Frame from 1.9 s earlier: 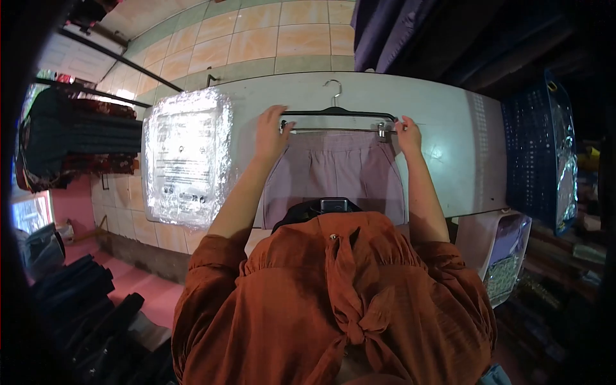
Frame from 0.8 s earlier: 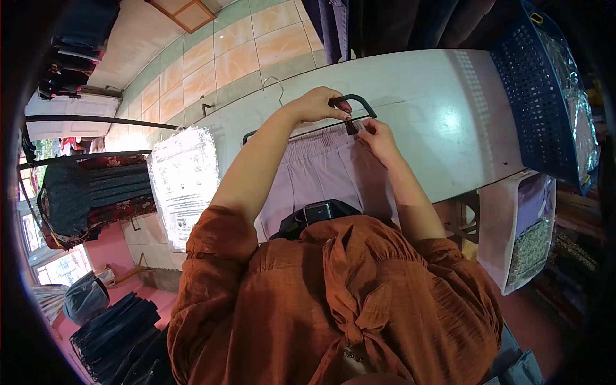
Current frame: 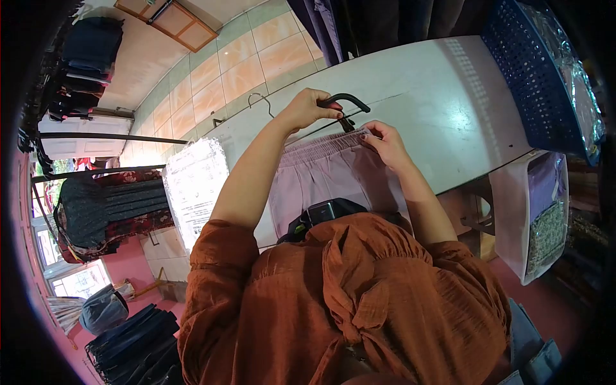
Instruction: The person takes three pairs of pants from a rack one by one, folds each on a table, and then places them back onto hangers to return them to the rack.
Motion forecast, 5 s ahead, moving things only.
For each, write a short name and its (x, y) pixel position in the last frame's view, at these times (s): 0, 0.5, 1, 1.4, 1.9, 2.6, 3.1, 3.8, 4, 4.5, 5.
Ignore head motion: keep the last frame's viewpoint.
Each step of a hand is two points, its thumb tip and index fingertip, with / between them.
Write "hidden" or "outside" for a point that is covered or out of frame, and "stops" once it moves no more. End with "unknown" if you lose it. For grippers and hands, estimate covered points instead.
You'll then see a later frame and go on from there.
mauve cargo pants: (331, 173) (334, 173) (334, 177) (326, 178) (306, 170) hidden outside outside outside outside outside
black clip hanger: (295, 109) (295, 118) (293, 133) (289, 131) (221, 46) hidden hidden hidden hidden hidden hidden
left hand: (339, 117)/(337, 112) (342, 124)/(341, 118) (327, 127)/(334, 108) (274, 205)/(256, 192) (259, 186)/(233, 170) (297, 208)/(287, 190) (292, 211)/(282, 198) stops
right hand: (363, 137)/(360, 131) (363, 136)/(370, 132) (353, 125)/(349, 119) (340, 114)/(340, 123) outside unknown

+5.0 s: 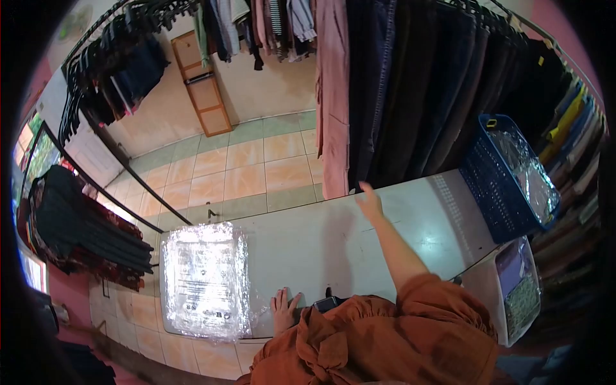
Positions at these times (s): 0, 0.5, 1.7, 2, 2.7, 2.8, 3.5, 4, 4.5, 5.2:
mauve pants with white tag: hidden hidden (541, 193) (541, 193) (541, 193) (541, 190) (538, 190) (511, 189) (370, 252) (372, 252)
clear plastic bag: hidden hidden (538, 193) (538, 193) (538, 193) (539, 190) (537, 185) (510, 184) (371, 250) (375, 252)
left hand: (302, 308)/(299, 295) (305, 310)/(299, 296) (342, 299)/(330, 291) unknown
right hand: (356, 196)/(361, 183) (399, 282)/(404, 266) (447, 266)/(451, 251) (454, 264)/(455, 251) (533, 185)/(534, 179) (524, 188)/(525, 183) (537, 182)/(535, 177) (516, 201)/(517, 193) (428, 262)/(432, 252) (427, 264)/(424, 265)

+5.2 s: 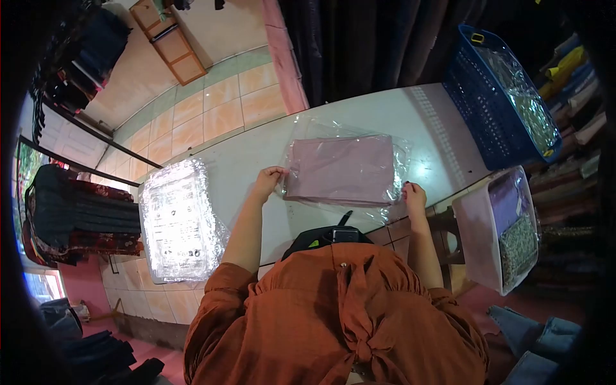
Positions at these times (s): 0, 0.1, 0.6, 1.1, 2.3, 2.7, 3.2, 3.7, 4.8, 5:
mauve pants with white tag: (341, 169) (341, 170) (328, 175) (375, 150) (388, 147) stops
clear plastic bag: (345, 169) (346, 168) (381, 165) (485, 88) (286, 168) (285, 184) (287, 184) (287, 188) (184, 224) (181, 224)
left hand: (281, 175)/(288, 174) (289, 174)/(291, 171) (286, 183)/(284, 183) (345, 185)/(336, 182) (250, 219)/(252, 220) (249, 240)/(247, 235) (269, 245)/(268, 229) (255, 226)/(248, 216) (164, 259)/(161, 246) (163, 261)/(160, 250)
right hand: (406, 184)/(403, 185) (404, 185)/(403, 187) (441, 161)/(441, 162) (503, 78)/(502, 60) (335, 197)/(330, 195) (337, 229)/(330, 225) (336, 231)/(333, 224) stops

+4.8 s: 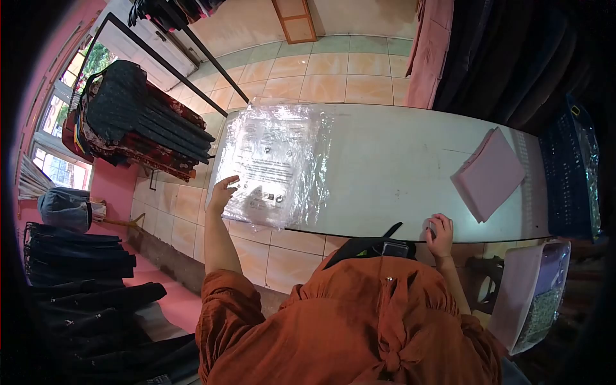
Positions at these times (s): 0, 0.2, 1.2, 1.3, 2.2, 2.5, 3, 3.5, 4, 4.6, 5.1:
mauve pants with white tag: (490, 174) (490, 174) (490, 174) (492, 173) (484, 198) (482, 202) (475, 197) (474, 207) (426, 228) (385, 268) (391, 273)
left hand: (236, 191)/(237, 178) (231, 194)/(232, 181) (263, 189)/(262, 180) (271, 190)/(271, 181) (429, 218)/(436, 202) (430, 213)/(435, 197) (417, 199)/(403, 195) (432, 187)/(426, 179) (433, 232)/(421, 224) (375, 288)/(381, 281) (343, 278)/(338, 272)
right hand: (430, 230)/(432, 221) (430, 229)/(432, 220) (472, 207)/(482, 194) (475, 205)/(485, 190) (546, 223)/(549, 216) (506, 226)/(516, 209) unknown

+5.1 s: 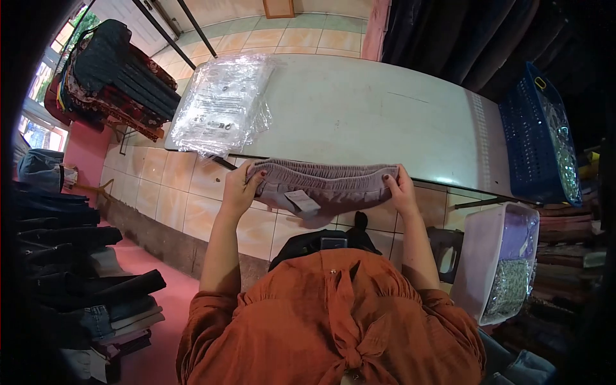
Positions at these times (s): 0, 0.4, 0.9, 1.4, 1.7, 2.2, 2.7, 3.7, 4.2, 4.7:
mauve pants with white tag: (323, 189) (352, 168) (383, 99) (356, 114) stops
left hand: (265, 170)/(262, 166) (276, 139)/(265, 142) (328, 48)/(313, 51) (330, 134)/(326, 110) (329, 132)/(324, 108) (323, 134)/(318, 111) (312, 121)/(310, 104) stops
right hand: (385, 176)/(386, 172) (423, 152)/(428, 146) (439, 79)/(442, 76) (388, 124)/(393, 106) unknown

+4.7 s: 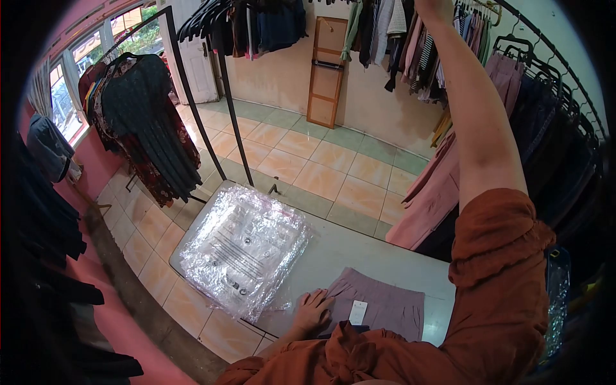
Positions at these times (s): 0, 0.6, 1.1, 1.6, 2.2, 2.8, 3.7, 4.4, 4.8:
mauve pants with white tag: (377, 304) (377, 304) (377, 304) (377, 304) (377, 304) (377, 304) (357, 314) (355, 314) (362, 317)
black clip hanger: hidden (413, 229) (395, 289) (390, 283) (390, 273) (401, 275) (406, 272) (397, 269) (394, 269)
left hand: (328, 312)/(332, 299) (326, 311)/(331, 297) (344, 295)/(331, 272) (349, 285)/(340, 267) (342, 267)/(339, 256) (345, 265)/(347, 256) (347, 279)/(349, 274) (340, 277)/(340, 273) (368, 273)/(371, 258)
right hand: outside (463, 270)/(454, 273) (439, 312)/(431, 316) (426, 300)/(428, 298) (425, 278)/(435, 272) (359, 277)/(363, 271) (362, 270)/(366, 262) (366, 266)/(370, 251) (423, 284)/(425, 281)

